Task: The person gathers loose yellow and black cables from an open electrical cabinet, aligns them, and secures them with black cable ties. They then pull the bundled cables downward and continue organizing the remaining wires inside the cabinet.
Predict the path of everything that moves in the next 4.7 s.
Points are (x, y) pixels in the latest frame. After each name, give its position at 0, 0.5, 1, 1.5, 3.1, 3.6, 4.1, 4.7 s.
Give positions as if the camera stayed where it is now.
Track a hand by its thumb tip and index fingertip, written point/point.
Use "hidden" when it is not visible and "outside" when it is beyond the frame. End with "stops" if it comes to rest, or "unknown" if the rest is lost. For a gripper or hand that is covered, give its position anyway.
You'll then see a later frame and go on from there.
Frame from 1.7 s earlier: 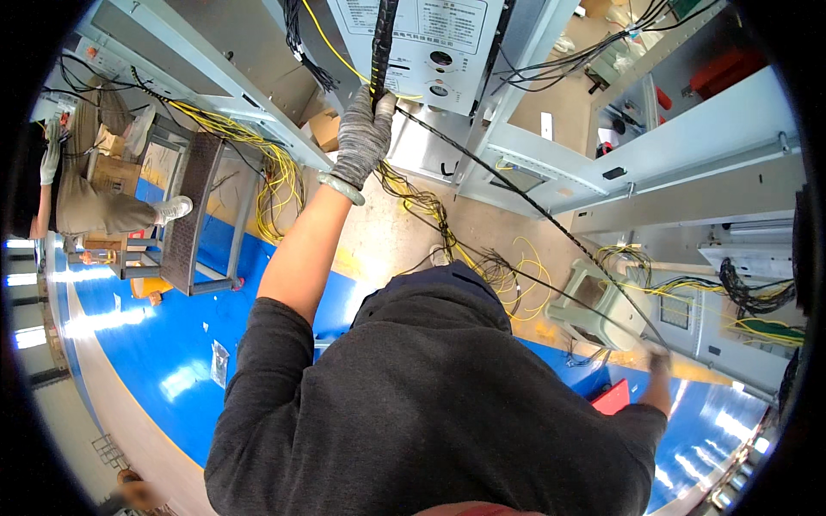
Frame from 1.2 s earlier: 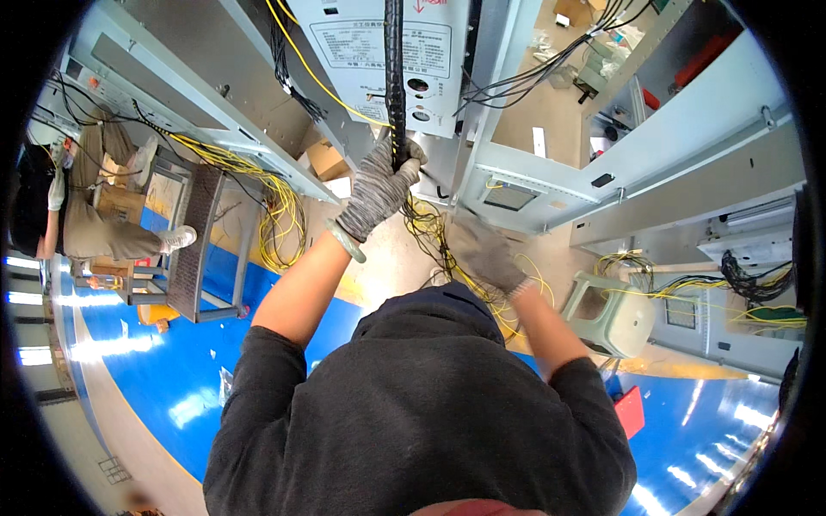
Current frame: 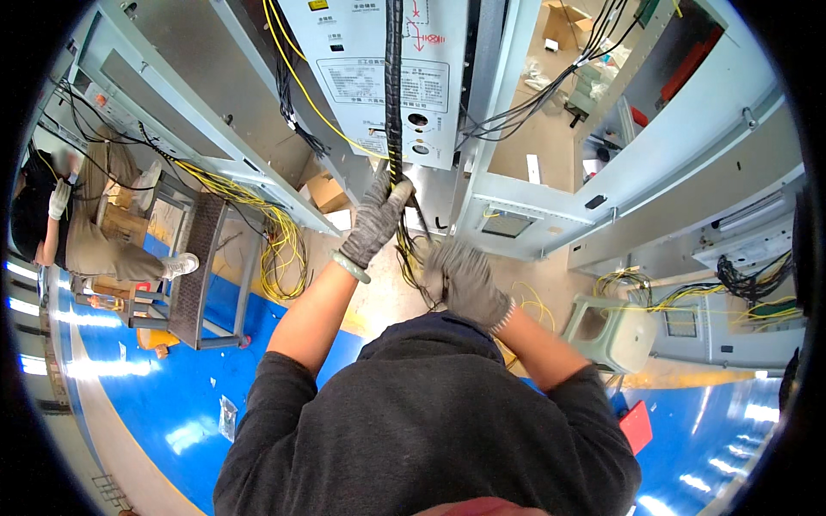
yellow and black cable bundle: (401, 226) (384, 229) (424, 234) (418, 241) (452, 261) (439, 246) (365, 239) (420, 246)
black spiral cable wrap strip: (423, 226) (515, 252) (421, 210) (423, 222) (461, 227) (453, 221) (528, 251) (423, 231)
left hand: (411, 186)/(410, 185) (380, 181)/(379, 171) (412, 207)/(413, 190) (434, 207)/(435, 201) (447, 217)/(445, 211) (451, 211)/(438, 189) (372, 182)/(365, 166) (414, 230)/(428, 209)
right hand: (431, 273)/(435, 254) (627, 360)/(629, 356) (406, 236)/(414, 226) (415, 233)/(421, 223) (444, 243)/(451, 215) (441, 234)/(446, 219) (642, 371)/(645, 363) (404, 249)/(408, 237)

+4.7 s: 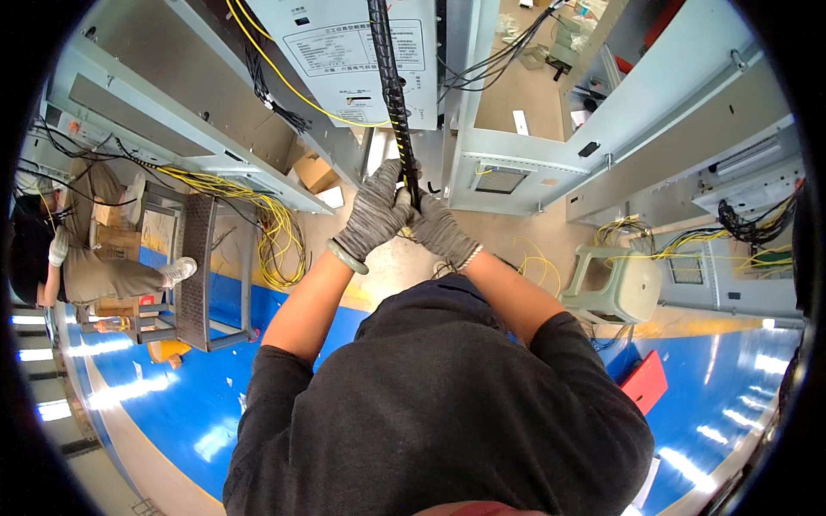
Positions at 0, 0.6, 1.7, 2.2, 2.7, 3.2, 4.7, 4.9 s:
yellow and black cable bundle: (413, 206) (440, 209) (430, 202) (382, 199) (422, 205) (428, 217) (413, 211) (412, 193)
black spiral cable wrap strip: (414, 191) (426, 183) (427, 185) (493, 225) (420, 177) (419, 188) (432, 215) (410, 179)
left hand: (404, 191)/(416, 167) (419, 195)/(421, 183) (436, 173)/(436, 171) (382, 156)/(382, 156) (418, 184)/(424, 168) (416, 185)/(418, 174) (410, 176)/(408, 170) (423, 186)/(421, 171)
right hand: (396, 213)/(399, 200) (428, 218)/(435, 218) (416, 184)/(411, 187) (592, 311)/(600, 297) (413, 220)/(424, 193) (433, 207)/(417, 218) (456, 244)/(453, 223) (398, 224)/(404, 195)

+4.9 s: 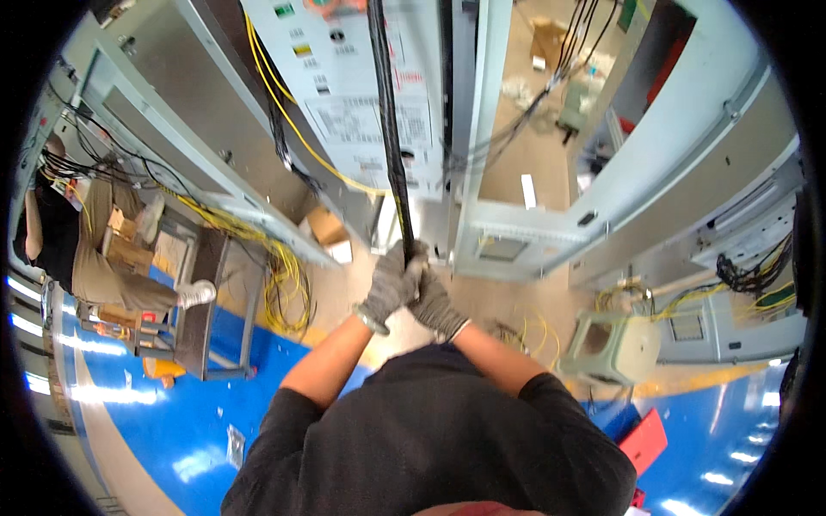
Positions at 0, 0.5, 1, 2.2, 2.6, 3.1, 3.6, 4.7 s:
yellow and black cable bundle: (410, 264) (425, 286) (421, 283) (426, 283) (431, 286) (421, 312) (420, 313) (442, 294)
black spiral cable wrap strip: (409, 252) (420, 253) (421, 264) (438, 255) (419, 262) (409, 290) (444, 326) (492, 345)
left hand: (419, 260)/(419, 245) (411, 269)/(413, 250) (427, 274)/(428, 273) (415, 270)/(427, 254) (413, 266)/(417, 259) (411, 288)/(415, 277) (414, 278)/(407, 275) (416, 234)/(410, 226)
right hand: (396, 292)/(403, 265) (415, 293)/(411, 284) (404, 289)/(407, 284) (425, 307)/(431, 279) (425, 295)/(436, 294) (413, 321)/(423, 321) (411, 339)/(428, 321) (510, 378)/(480, 381)

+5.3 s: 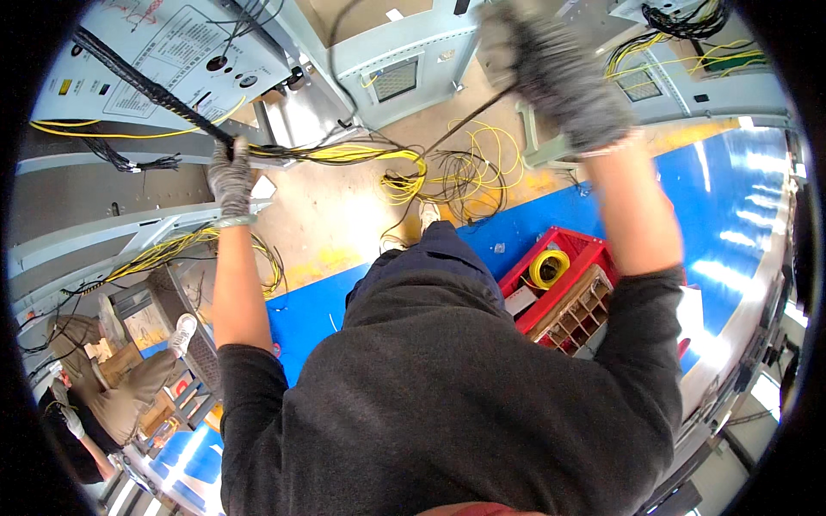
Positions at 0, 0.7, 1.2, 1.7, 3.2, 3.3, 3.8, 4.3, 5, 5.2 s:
yellow and black cable bundle: (323, 154) (418, 72) (397, 125) (402, 220) (330, 156) (325, 154) (364, 104) (410, 167) (464, 46) (403, 40)
black spiral cable wrap strip: (471, 116) (355, 109) (333, 273) (356, 294) (395, 177) (388, 164) (423, 145) (360, 93) (550, 110) (590, 156)
left hand: (243, 134)/(238, 135) (299, 116)/(309, 117) (295, 162)/(312, 154) (272, 210)/(311, 230) (211, 166)/(195, 178) (208, 162)/(204, 179) (339, 200)/(331, 178) (485, 128)/(492, 133) (381, 0)/(430, 10) (327, 10)/(363, 10)
right hand: outside (347, 29)/(324, 60) (401, 213)/(401, 205) (387, 218)/(385, 213) (535, 158)/(533, 166) (516, 146)/(511, 158) (496, 111)/(475, 150) (367, 88)/(362, 79) (555, 149)/(549, 140) (650, 243)/(650, 229)

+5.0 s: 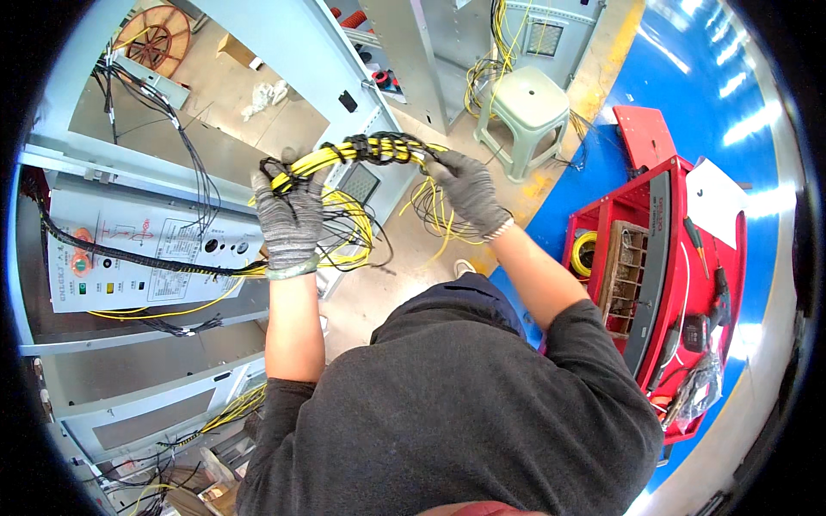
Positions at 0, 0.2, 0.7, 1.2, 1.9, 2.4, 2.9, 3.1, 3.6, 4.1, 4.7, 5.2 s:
yellow and black cable bundle: (316, 161) (294, 180) (300, 198) (294, 211) (295, 236) (299, 230) (294, 228) (294, 230) (278, 250) (284, 249) (277, 260) (282, 262)
black spiral cable wrap strip: (413, 146) (479, 147) (466, 221) (462, 217) (465, 170) (373, 203) (368, 215) (380, 207) (491, 177) (437, 179) (436, 196) (419, 202)
left hand: (253, 176)/(277, 162) (241, 193)/(259, 179) (256, 208)/(274, 201) (250, 219)/(265, 215) (266, 232)/(282, 226) (266, 227)/(284, 223) (258, 236)/(272, 228) (252, 239)/(266, 230) (244, 262)/(255, 253) (255, 255)/(268, 242) (249, 268)/(259, 256) (257, 266)/(268, 254)
right hand: (437, 169)/(434, 165) (586, 163)/(578, 153) (500, 155)/(495, 149) (453, 204)/(453, 195) (583, 97)/(583, 79) (381, 207)/(380, 201) (491, 208)/(486, 199) (386, 216)/(389, 206) (635, 142)/(634, 136) (431, 210)/(426, 201) (532, 179)/(524, 165) (502, 142)/(485, 123)

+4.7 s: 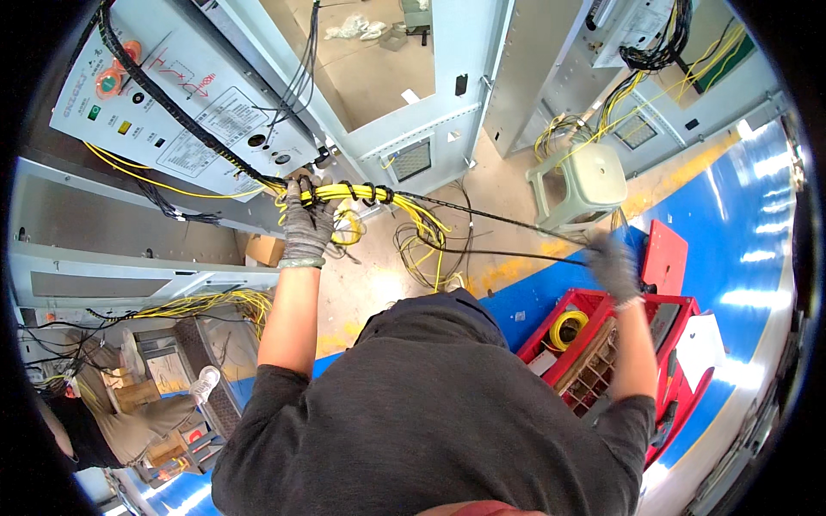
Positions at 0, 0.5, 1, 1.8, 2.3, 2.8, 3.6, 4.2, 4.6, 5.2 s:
yellow and black cable bundle: (329, 192) (338, 198) (349, 202) (311, 207) (320, 225) (347, 221) (301, 230) (316, 241) (297, 242) (293, 245)
black spiral cable wrap strip: (503, 219) (485, 216) (421, 210) (548, 228) (496, 225) (413, 222) (522, 236) (356, 229) (449, 234) (494, 222)
left hand: (291, 182)/(309, 177) (303, 186)/(321, 180) (312, 185)/(329, 187) (267, 201)/(282, 197) (294, 208)/(313, 210) (319, 206)/(334, 206) (279, 215)/(294, 215) (298, 223)/(317, 222) (279, 225)/(289, 227) (280, 230)/(285, 231)
right hand: (591, 257)/(591, 241) (586, 212)/(582, 188) (429, 215)/(427, 206) (747, 253)/(756, 258) unknown

